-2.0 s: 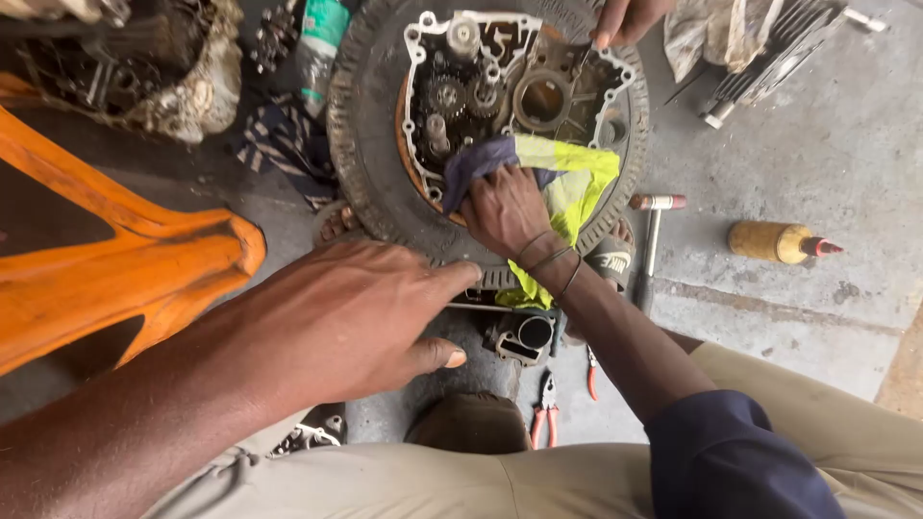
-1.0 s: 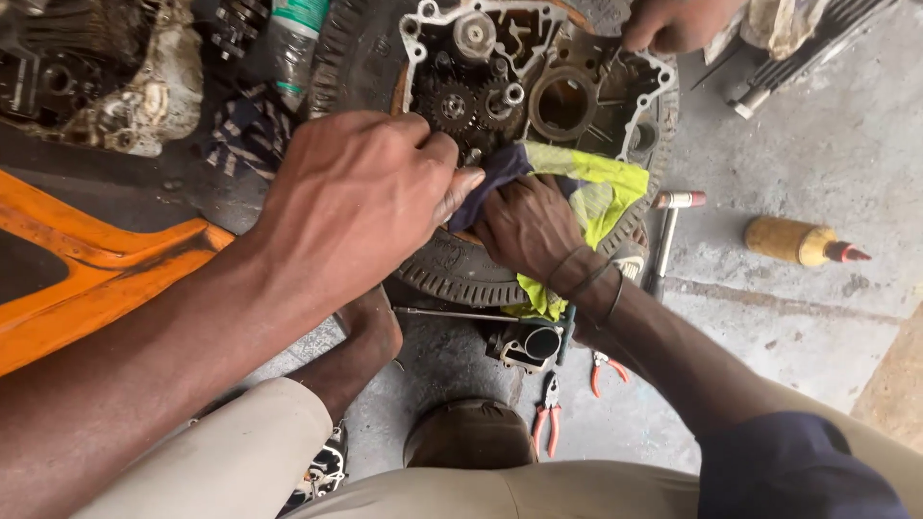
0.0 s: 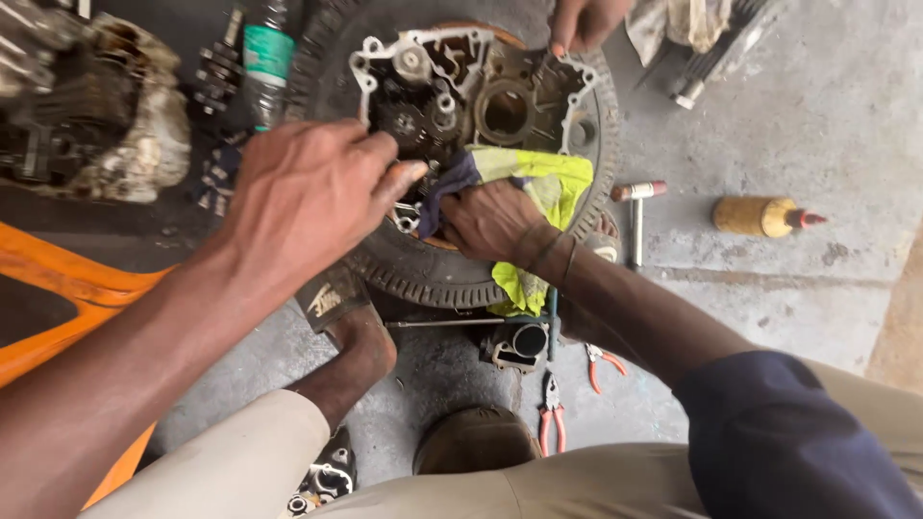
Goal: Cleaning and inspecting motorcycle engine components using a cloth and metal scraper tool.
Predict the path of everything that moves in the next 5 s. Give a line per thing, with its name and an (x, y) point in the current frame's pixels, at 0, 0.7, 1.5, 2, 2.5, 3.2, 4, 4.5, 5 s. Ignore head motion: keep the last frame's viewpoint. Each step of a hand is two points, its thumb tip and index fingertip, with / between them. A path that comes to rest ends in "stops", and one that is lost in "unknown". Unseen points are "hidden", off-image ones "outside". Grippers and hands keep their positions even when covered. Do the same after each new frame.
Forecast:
neon yellow and navy cloth: (522, 176) (495, 206) (472, 187) (474, 189) (476, 187) (638, 192) (569, 253) (804, 164) (662, 89)
left hand: (413, 175)/(374, 168) (347, 131)/(314, 132) (341, 148)/(315, 132) (347, 156)/(328, 137) (345, 176)/(328, 148) (350, 211)/(345, 173) (357, 210)/(351, 167) (345, 218)/(339, 175) (340, 202)/(328, 156)
right hand: (448, 223)/(463, 210) (421, 258)/(417, 240) (355, 225)/(363, 204) (350, 216)/(362, 192) (420, 232)/(414, 216) (793, 135)/(766, 160) (613, 173)/(571, 164) (861, 174)/(811, 121) (651, 106)/(658, 85)

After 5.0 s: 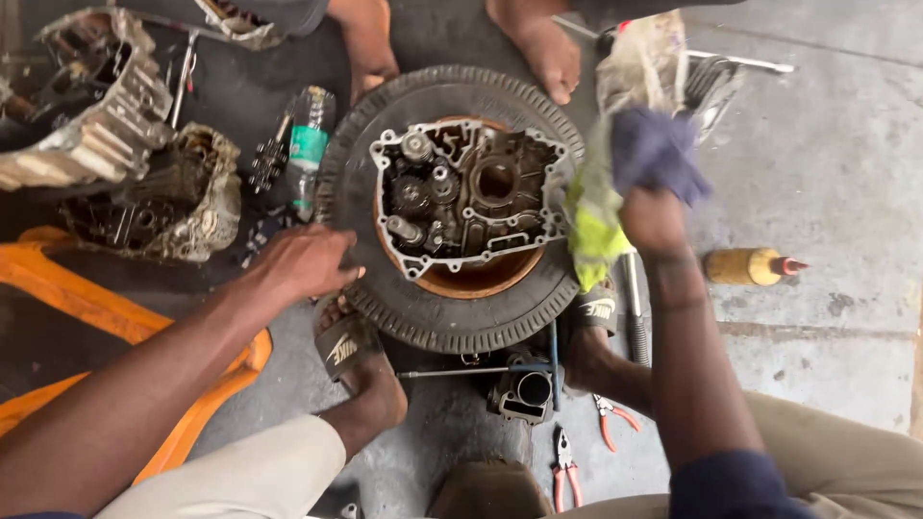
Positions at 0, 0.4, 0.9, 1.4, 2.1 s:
neon yellow and navy cloth: (623, 176) (538, 158) (531, 133) (510, 140) (509, 148)
left hand: (359, 278)/(351, 242) (362, 264)/(351, 231) (359, 271)/(353, 237) (360, 271)/(355, 241) (363, 259)/(354, 230)
right hand: (615, 190)/(620, 172) (519, 187)/(530, 165) (466, 134)/(466, 113) (504, 101)/(510, 108) (486, 187)/(482, 163)

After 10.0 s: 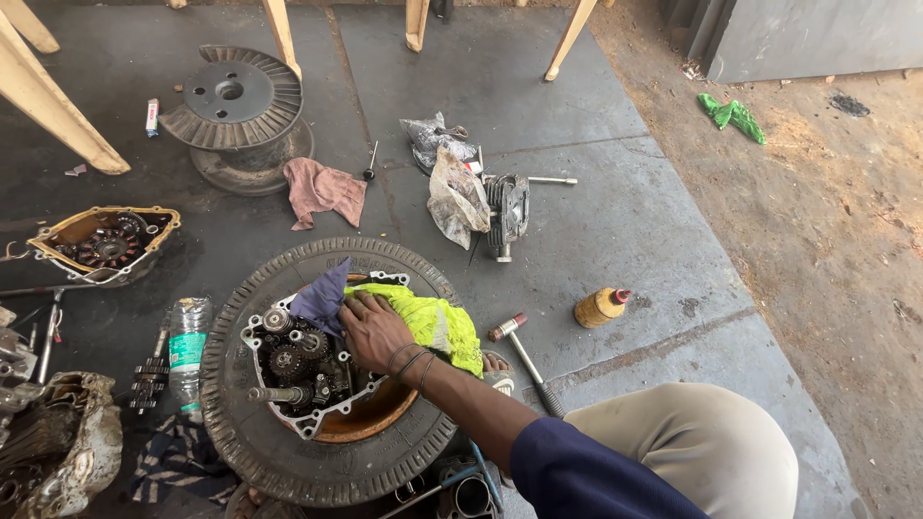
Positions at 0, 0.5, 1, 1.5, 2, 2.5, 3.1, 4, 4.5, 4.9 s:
neon yellow and navy cloth: (397, 308) (395, 309) (388, 310) (391, 310) (386, 313) (485, 265) (391, 303) stops
right hand: (345, 330)/(344, 305) (353, 330)/(353, 315) (353, 338)/(348, 326) (364, 343)/(361, 332) (357, 349)/(346, 340) (490, 269)/(478, 264) (384, 336)/(379, 310) (364, 337)/(362, 288) (359, 340)/(360, 297) (374, 331)/(372, 304)

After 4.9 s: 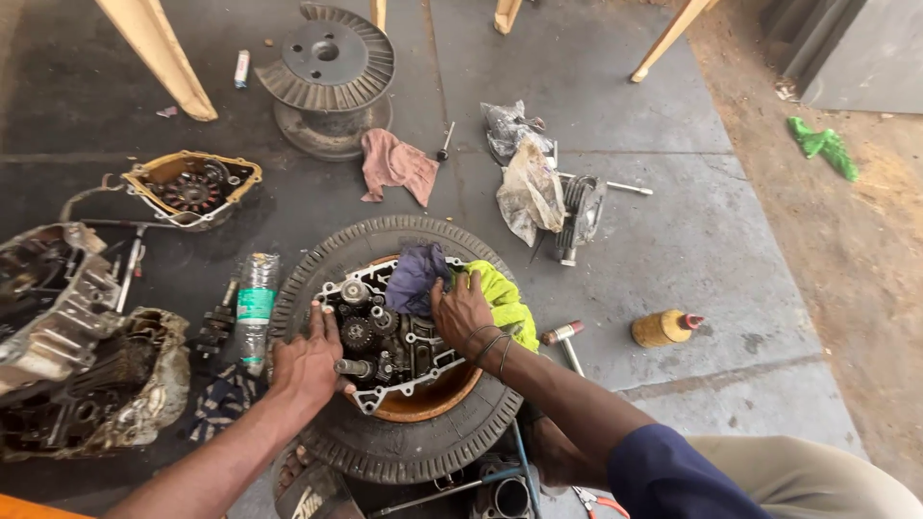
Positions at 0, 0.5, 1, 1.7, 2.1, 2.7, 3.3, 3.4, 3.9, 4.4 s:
neon yellow and navy cloth: (464, 284) (470, 284) (480, 289) (465, 278) (452, 272) (538, 259) (471, 273) (474, 271) (476, 287) (476, 286)
left hand: (351, 394)/(324, 307) (339, 372)/(329, 304) (352, 384)/(327, 306) (348, 378)/(326, 302) (359, 380)/(322, 298) stops
right hand: (441, 306)/(442, 279) (449, 302)/(446, 278) (441, 309)/(435, 280) (439, 292)/(436, 282) (440, 290)/(437, 282) (570, 225)/(552, 218) (448, 297)/(452, 290) (449, 297)/(457, 296) (492, 269)/(483, 268) (458, 303)/(460, 267)

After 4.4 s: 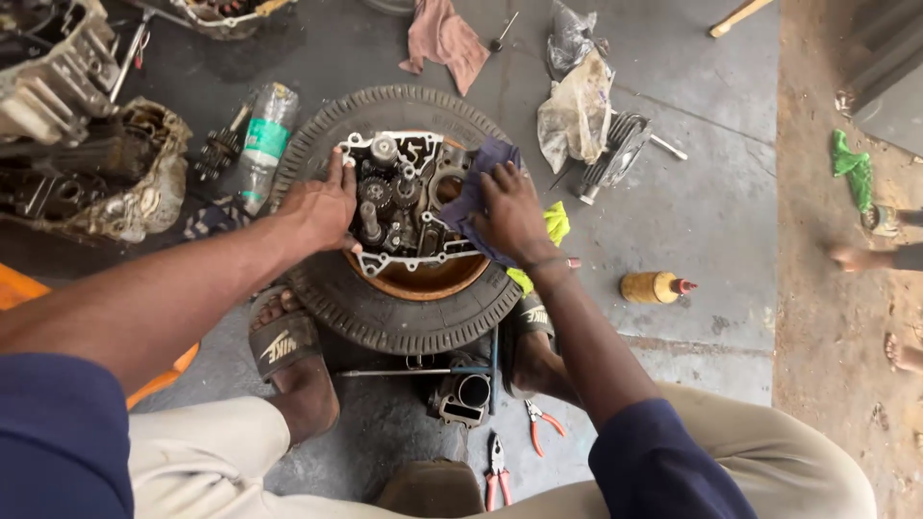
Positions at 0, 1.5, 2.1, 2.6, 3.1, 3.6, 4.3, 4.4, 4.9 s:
neon yellow and navy cloth: (498, 199) (532, 230) (534, 231) (529, 229) (532, 233) (536, 235) (523, 236) (518, 242) (499, 245)
left hand: (354, 254)/(344, 161) (353, 261)/(345, 172) (341, 248)/(342, 174) (346, 257)/(341, 173) (342, 243)/(342, 172) (351, 259)/(342, 172) (335, 237)/(342, 177) (334, 236)/(341, 176) (331, 230)/(342, 180)
right hand: (475, 211)/(488, 174) (472, 216)/(479, 212) (474, 223)/(469, 195) (463, 217)/(464, 211) (461, 219)/(463, 218) (457, 218)/(451, 205) (444, 229)/(434, 212) (438, 227)/(429, 211) (476, 238)/(468, 217)

